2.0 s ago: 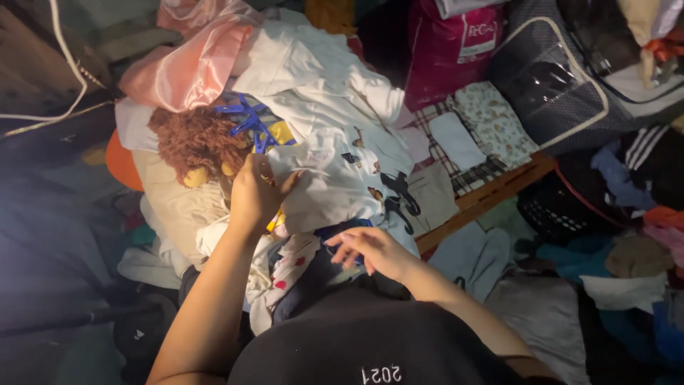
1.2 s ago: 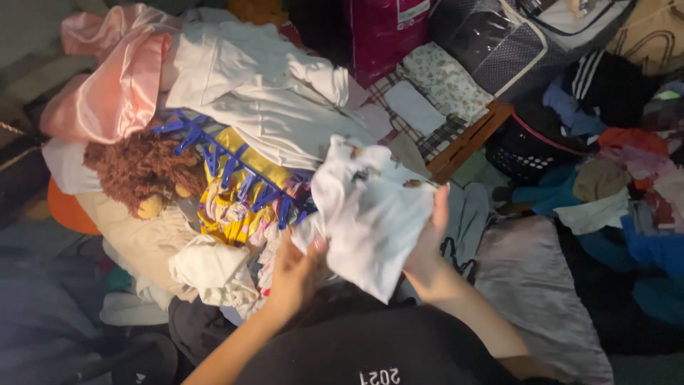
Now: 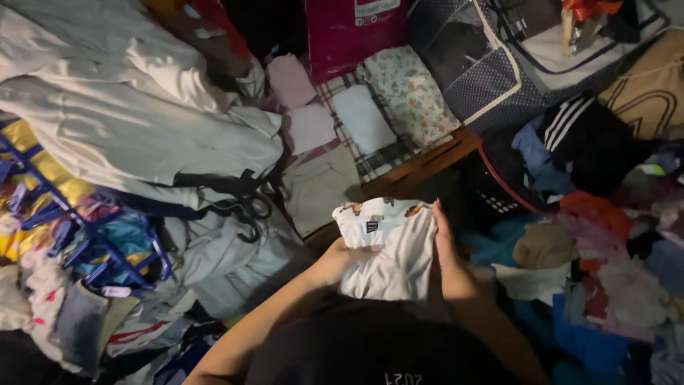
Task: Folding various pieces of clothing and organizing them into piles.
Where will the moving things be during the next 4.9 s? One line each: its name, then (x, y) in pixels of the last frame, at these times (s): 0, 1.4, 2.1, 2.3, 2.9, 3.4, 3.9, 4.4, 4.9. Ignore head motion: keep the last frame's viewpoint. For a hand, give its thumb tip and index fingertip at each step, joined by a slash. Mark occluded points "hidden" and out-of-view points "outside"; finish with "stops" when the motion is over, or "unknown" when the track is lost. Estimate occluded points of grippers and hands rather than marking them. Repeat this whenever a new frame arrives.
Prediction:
white butterfly-print garment: (387, 246) (374, 84) (375, 46) (371, 66) (384, 53) stops
left hand: (375, 250)/(382, 241) (357, 103)/(352, 102) (371, 92)/(357, 71) (373, 113)/(359, 86) (376, 158)/(354, 135) (344, 176)/(325, 159) (301, 136)/(297, 120) (302, 156)/(294, 118) (271, 191)/(259, 150)
right hand: (435, 201)/(409, 208) (394, 127)/(391, 124) (385, 108)/(380, 87) (381, 127)/(377, 109) (403, 125)/(397, 104) (375, 157)/(365, 135) (357, 162)/(358, 133) (355, 135)/(361, 98) (344, 174)/(352, 134)

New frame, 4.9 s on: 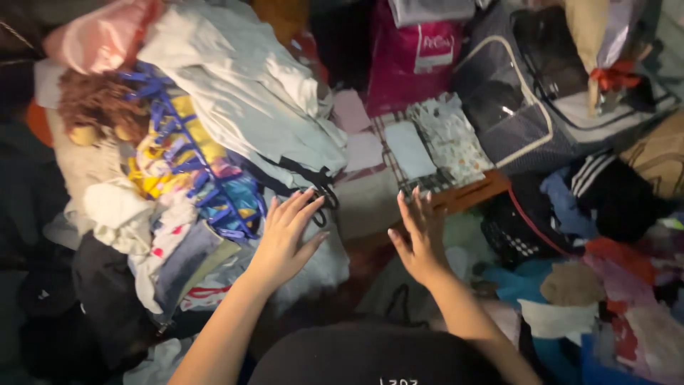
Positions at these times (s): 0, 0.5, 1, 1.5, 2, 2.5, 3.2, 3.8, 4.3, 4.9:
bunch of white and navy shirts on hangers: (246, 91) (246, 91) (221, 76) (230, 85) (199, 100) (129, 147) (139, 126) (108, 109) (54, 44) (95, 113)
left hand: (324, 238)/(320, 200) (221, 239)/(208, 203) (139, 239)/(126, 208) (207, 213)/(211, 188) (199, 120)/(216, 107) (47, 175)/(22, 148) (111, 214)/(86, 181) (85, 151)/(100, 134) (23, 42)/(8, 3) (61, 117)/(2, 52)
right hand: (390, 230)/(403, 194) (322, 178)/(319, 164) (323, 181)/(317, 163) (326, 207)/(313, 175) (305, 165)/(292, 168) (117, 244)/(107, 199) (227, 222)/(201, 187) (130, 19)/outside (151, 100)/(69, 4) (158, 84)/(134, 43)

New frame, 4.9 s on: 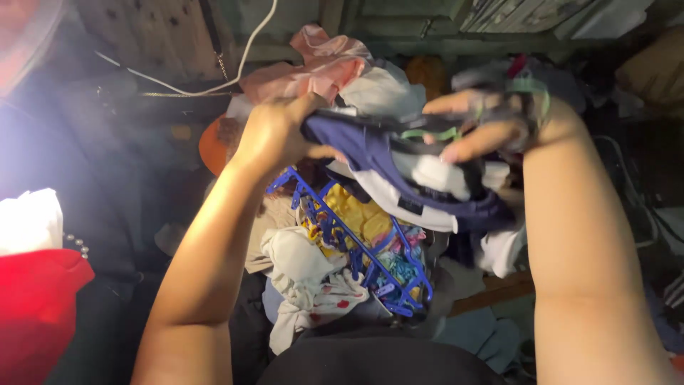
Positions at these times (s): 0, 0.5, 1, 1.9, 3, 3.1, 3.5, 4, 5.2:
bunch of white and navy shirts on hangers: (406, 171) (375, 123) (390, 136) stops
blue plastic clip hanger: (353, 235) (353, 235) (344, 215) (360, 167) (373, 141) (375, 142) (375, 142) (389, 157) (373, 167)
yellow cartoon-print shorts: (318, 233) (318, 233) (318, 233) (318, 233) (318, 233) (318, 233) (354, 243) (359, 245) (360, 263)
brown plush toy: (230, 137) (230, 137) (230, 137) (245, 192) (275, 243) (282, 263) (292, 301) stops
left hand: (340, 160)/(321, 107) (304, 110)/(272, 88) (271, 173)/(255, 164) (262, 204)/(220, 148) (263, 212)/(235, 191) (279, 210)/(262, 190) (361, 208)/(333, 178) (347, 226)/(337, 217) (365, 210)/(370, 207)
right hand: (459, 160)/(427, 121) (387, 209)/(382, 191) (375, 229)/(385, 212) (455, 152)/(466, 147) (427, 172)/(424, 161) (410, 203)/(407, 189) (382, 228)/(383, 207) (372, 182)/(392, 169) (388, 169)/(391, 169)

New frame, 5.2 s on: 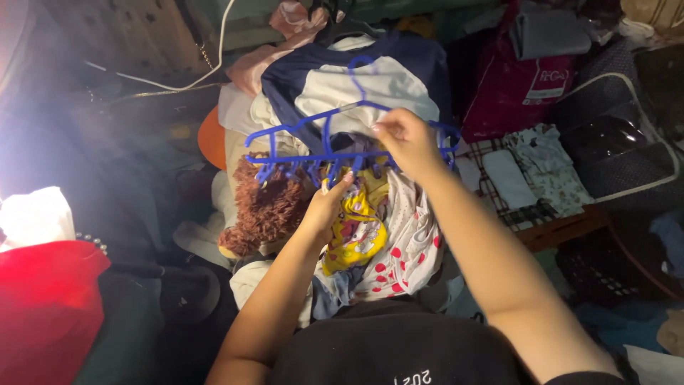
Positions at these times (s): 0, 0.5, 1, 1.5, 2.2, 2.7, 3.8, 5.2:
blue plastic clip hanger: (355, 134) (364, 146) (371, 139) (370, 131) (370, 137) (362, 132) stops
yellow cartoon-print shorts: (353, 225) (364, 232) (374, 240) (364, 230) (364, 239) (356, 247) (389, 222) (386, 189)
left hand: (353, 177)/(358, 176) (361, 193)/(364, 188) (370, 207)/(373, 199) (341, 202)/(350, 194) (348, 214)/(358, 208) (333, 233)/(339, 231) (284, 187)/(283, 187) (324, 168)/(316, 158)
right hand: (369, 134)/(373, 134) (368, 173)/(367, 183) (377, 170)/(378, 176) (380, 178)/(379, 167) (352, 181)/(345, 181) (336, 198)/(340, 174) (467, 237)/(481, 237) (454, 179)/(465, 174)

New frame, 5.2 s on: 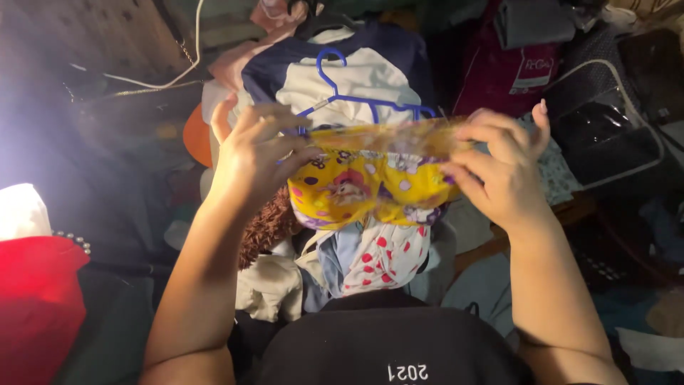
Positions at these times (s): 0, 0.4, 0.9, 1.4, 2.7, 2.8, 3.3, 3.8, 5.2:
yellow cartoon-print shorts: (374, 176) (376, 189) (384, 201) (383, 214) (378, 206) (392, 195) (408, 197) (409, 204) (399, 200)
left hand: (313, 159)/(304, 150) (309, 165)/(315, 158) (320, 161)/(334, 145) (343, 203)/(349, 177) (340, 143)/(333, 150) (346, 126)/(342, 136) (427, 214)/(428, 167) (431, 186)/(429, 145) (362, 213)/(371, 205)
right hand: (445, 167)/(455, 161) (460, 171)/(460, 163) (477, 175)/(488, 163) (473, 177)/(471, 164) (466, 168)/(460, 165) (457, 162)/(451, 161) (439, 169)/(425, 161) (441, 185)/(442, 155) (376, 238)/(366, 223)

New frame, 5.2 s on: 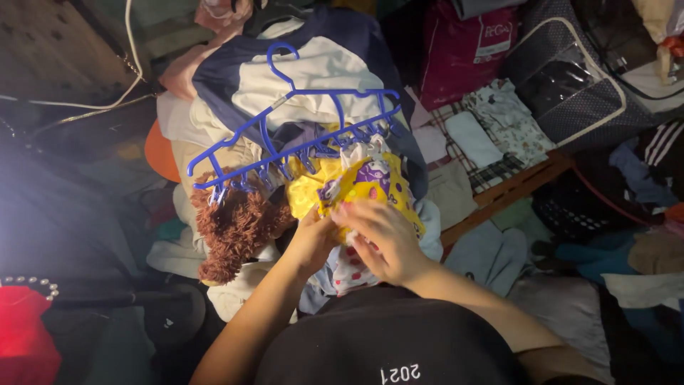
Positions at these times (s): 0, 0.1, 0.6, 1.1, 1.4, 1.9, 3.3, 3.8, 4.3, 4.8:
yellow cartoon-print shorts: (372, 195) (373, 200) (362, 204) (374, 213) (377, 226) (384, 167) (386, 107) (361, 202) (359, 188) (360, 196)
left hand: (337, 212)/(346, 202) (340, 215)/(347, 200) (327, 208)/(341, 201) (362, 180)/(378, 179) (393, 134)/(424, 152) (353, 141)/(361, 131) (358, 80)/(344, 97) (352, 259)/(341, 246) (336, 176)/(329, 181) (307, 187)/(301, 191)
right hand: (352, 238)/(340, 224) (346, 231)/(337, 194) (380, 212)/(387, 178) (457, 199)/(453, 185) (421, 217)/(406, 199) (413, 143)/(404, 135) (435, 91)/(424, 90) (409, 256)/(407, 249) (389, 167)/(391, 167) (407, 178)/(416, 167)

